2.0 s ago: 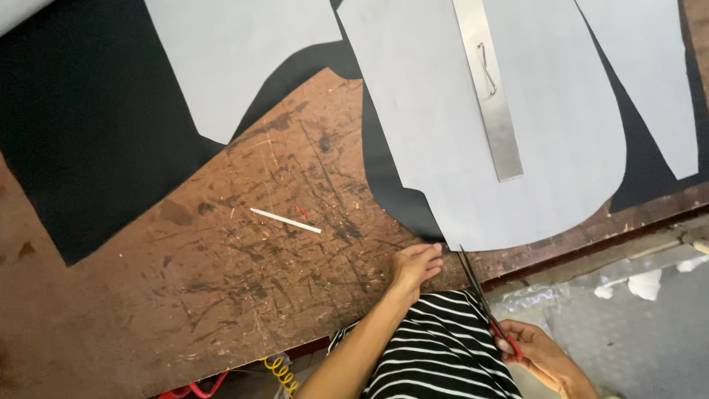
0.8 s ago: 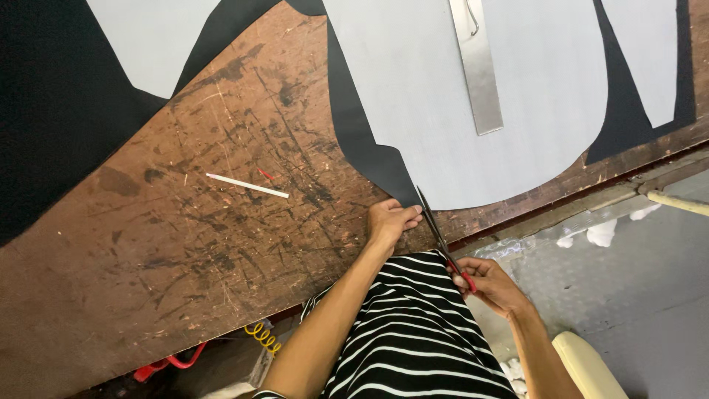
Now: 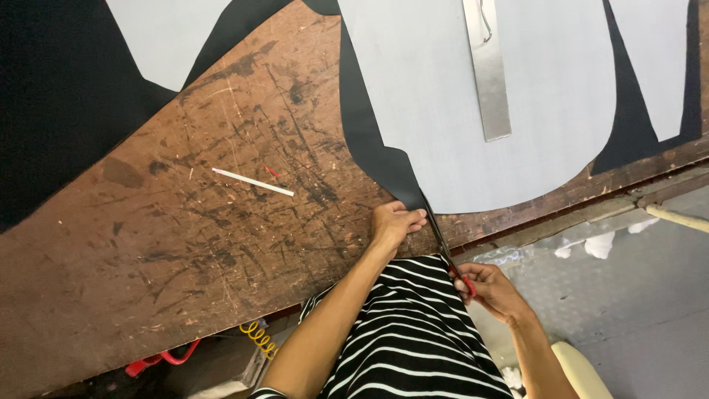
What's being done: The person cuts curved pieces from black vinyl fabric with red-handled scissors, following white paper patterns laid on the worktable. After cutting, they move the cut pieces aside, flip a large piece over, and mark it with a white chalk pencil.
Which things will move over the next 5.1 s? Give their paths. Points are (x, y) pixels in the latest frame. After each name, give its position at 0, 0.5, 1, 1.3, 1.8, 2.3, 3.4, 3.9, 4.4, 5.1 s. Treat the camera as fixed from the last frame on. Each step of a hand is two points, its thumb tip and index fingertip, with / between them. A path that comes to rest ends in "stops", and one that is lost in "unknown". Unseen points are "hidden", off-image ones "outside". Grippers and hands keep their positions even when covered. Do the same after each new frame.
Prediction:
red-handled scissors: (445, 250) (443, 242) (437, 232) (434, 224) (432, 211) (435, 206) (448, 192) (457, 178) (462, 167) (439, 151)
left hand: (422, 211)/(419, 211) (415, 205)/(414, 212) (414, 207)/(412, 214) (415, 208)/(413, 214) (415, 206)/(414, 209) (402, 193)/(405, 202) (399, 191)/(401, 201) (398, 192)/(398, 199) (398, 191)/(396, 197) (398, 191)/(393, 196)
right hand: (456, 282)/(451, 276) (452, 272)/(446, 265) (444, 261)/(439, 254) (439, 255)/(435, 247) (439, 243)/(433, 236) (446, 238)/(441, 232) (469, 221)/(463, 215) (491, 200)/(481, 197) (505, 182)/(490, 180) (476, 164)/(469, 162)

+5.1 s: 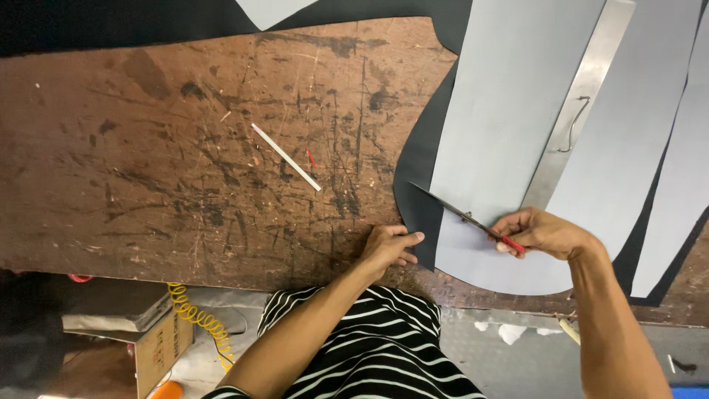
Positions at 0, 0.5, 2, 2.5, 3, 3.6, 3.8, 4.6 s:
red-handled scissors: (472, 219) (428, 245) (438, 272) (452, 252) (466, 238) (472, 231) (473, 229) (466, 220)
small black vinyl scrap: (420, 218) (350, 235) hidden hidden hidden hidden hidden hidden
large black vinyl sheet: (354, 8) (354, 8) (354, 8) (375, 5) (309, 19) (159, 36) (157, 35) outside
left hand: (419, 235)/(405, 232) (347, 266)/(342, 266) (414, 192)/(414, 193) (411, 190)/(410, 193) (412, 188)/(412, 189) (414, 188)/(413, 191) (411, 189)/(410, 191) (405, 195)/(404, 198)
right hand: (500, 248)/(492, 242) (455, 277)/(444, 267) (444, 310)/(437, 304) (465, 284)/(457, 274) (487, 270)/(478, 260) (501, 262)/(489, 252) (500, 260)/(491, 252) (492, 247)/(485, 242)

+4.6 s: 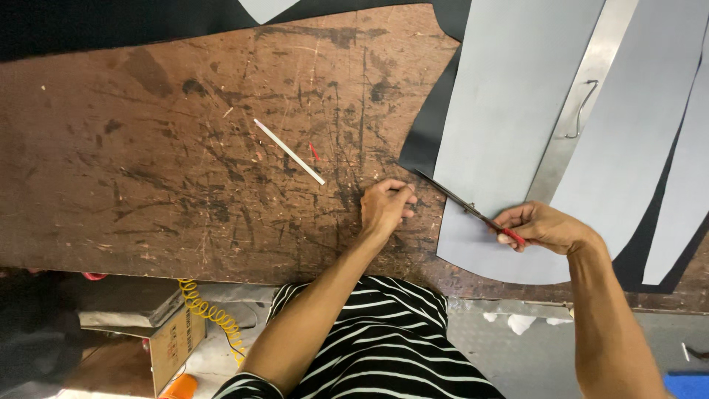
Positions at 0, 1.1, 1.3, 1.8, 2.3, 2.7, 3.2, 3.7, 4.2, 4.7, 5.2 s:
red-handled scissors: (473, 211) (443, 244) (441, 264) (433, 257) (427, 242) (425, 233) (423, 227) (422, 227) (425, 213) (428, 197) (433, 177)
large black vinyl sheet: (332, 6) (332, 6) (332, 6) (332, 6) outside stops
left hand: (411, 187)/(410, 190) (386, 182)/(382, 176) (391, 192)/(409, 175) (328, 247)/(325, 243) (418, 184)/(415, 183) (420, 180)/(419, 181) (420, 180)/(418, 180) stops
right hand: (500, 237)/(493, 233) (456, 285)/(453, 279) (449, 306)/(443, 299) (434, 291)/(428, 283) (422, 276)/(416, 269) (419, 266)/(416, 259) (417, 262)/(413, 254) (416, 260)/(413, 254) (419, 246)/(416, 239) (421, 230)/(417, 224) (426, 212)/(422, 207)

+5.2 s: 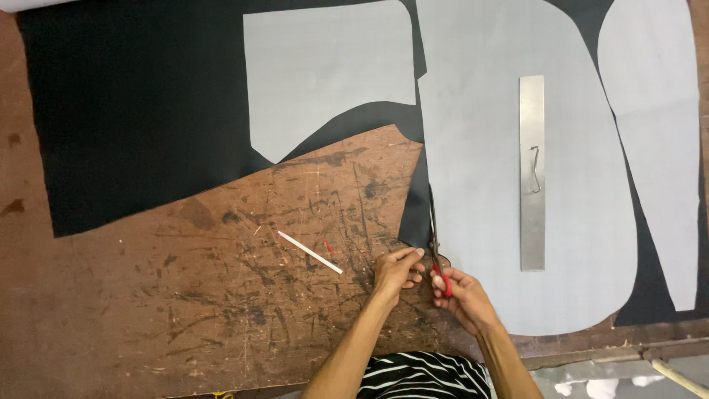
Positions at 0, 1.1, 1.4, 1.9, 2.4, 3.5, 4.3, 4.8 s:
red-handled scissors: (435, 246) (433, 198) (432, 192) (430, 180) (430, 187) (428, 174) (427, 161) (425, 160)
left hand: (420, 252)/(419, 251) (418, 253)/(416, 252) (418, 253)/(417, 253) (418, 254)/(416, 253) (397, 209)/(389, 202) (406, 151)/(407, 138) (403, 149)/(404, 136) (391, 142)/(391, 130)
right hand: (438, 278)/(433, 275) (435, 225)/(434, 228) (435, 218)/(434, 221) (433, 206)/(432, 210) (432, 212)/(428, 212) (429, 200)/(426, 199) (428, 187)/(425, 187) (425, 186)/(422, 186)

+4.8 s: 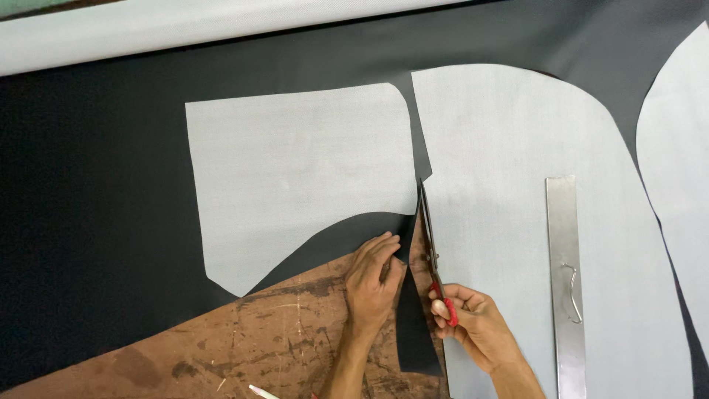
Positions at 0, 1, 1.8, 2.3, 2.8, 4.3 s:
red-handled scissors: (434, 264) (401, 259) (408, 259) (380, 254) (373, 249) (371, 240)
large black vinyl sheet: (354, 232) (344, 232) (346, 232) (336, 232) (337, 228) (321, 229)
left hand: (394, 256)/(395, 243) (370, 247)/(372, 235) (372, 252)/(373, 239) (362, 246)/(366, 239) (353, 244)/(361, 239) (354, 239)/(359, 244)
right hand: (437, 300)/(433, 297) (392, 295)/(390, 296) (404, 297)/(397, 297) (367, 282)/(357, 281) (355, 275)/(346, 276) (346, 262)/(339, 263)

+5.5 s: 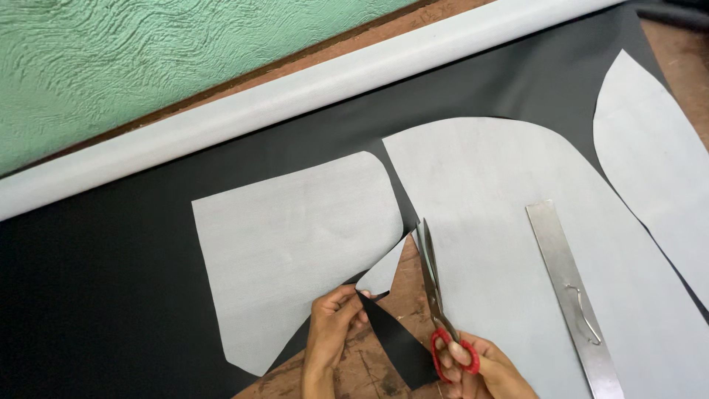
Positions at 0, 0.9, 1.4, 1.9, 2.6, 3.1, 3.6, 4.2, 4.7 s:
red-handled scissors: (434, 304) (447, 286) (452, 283) (452, 280) (440, 252) (430, 235) (422, 218) (414, 203) (424, 227)
large black vinyl sheet: (341, 286) (347, 285) (354, 281) (358, 281) stops
left hand: (362, 297)/(370, 293) (363, 302)/(370, 298) (369, 299)/(375, 296) (368, 302)/(377, 297) (370, 303)/(378, 296) (373, 305)/(380, 298) (375, 310)/(381, 300) (372, 314)/(381, 302) (368, 303)/(377, 297)
right hand: (449, 338)/(437, 343) (459, 321)/(453, 326) (466, 321)/(462, 321) (465, 319)/(460, 318) (452, 286)/(450, 287) (443, 268)/(441, 270) (438, 250)/(434, 253) (425, 232)/(423, 237) (437, 260)/(433, 262)

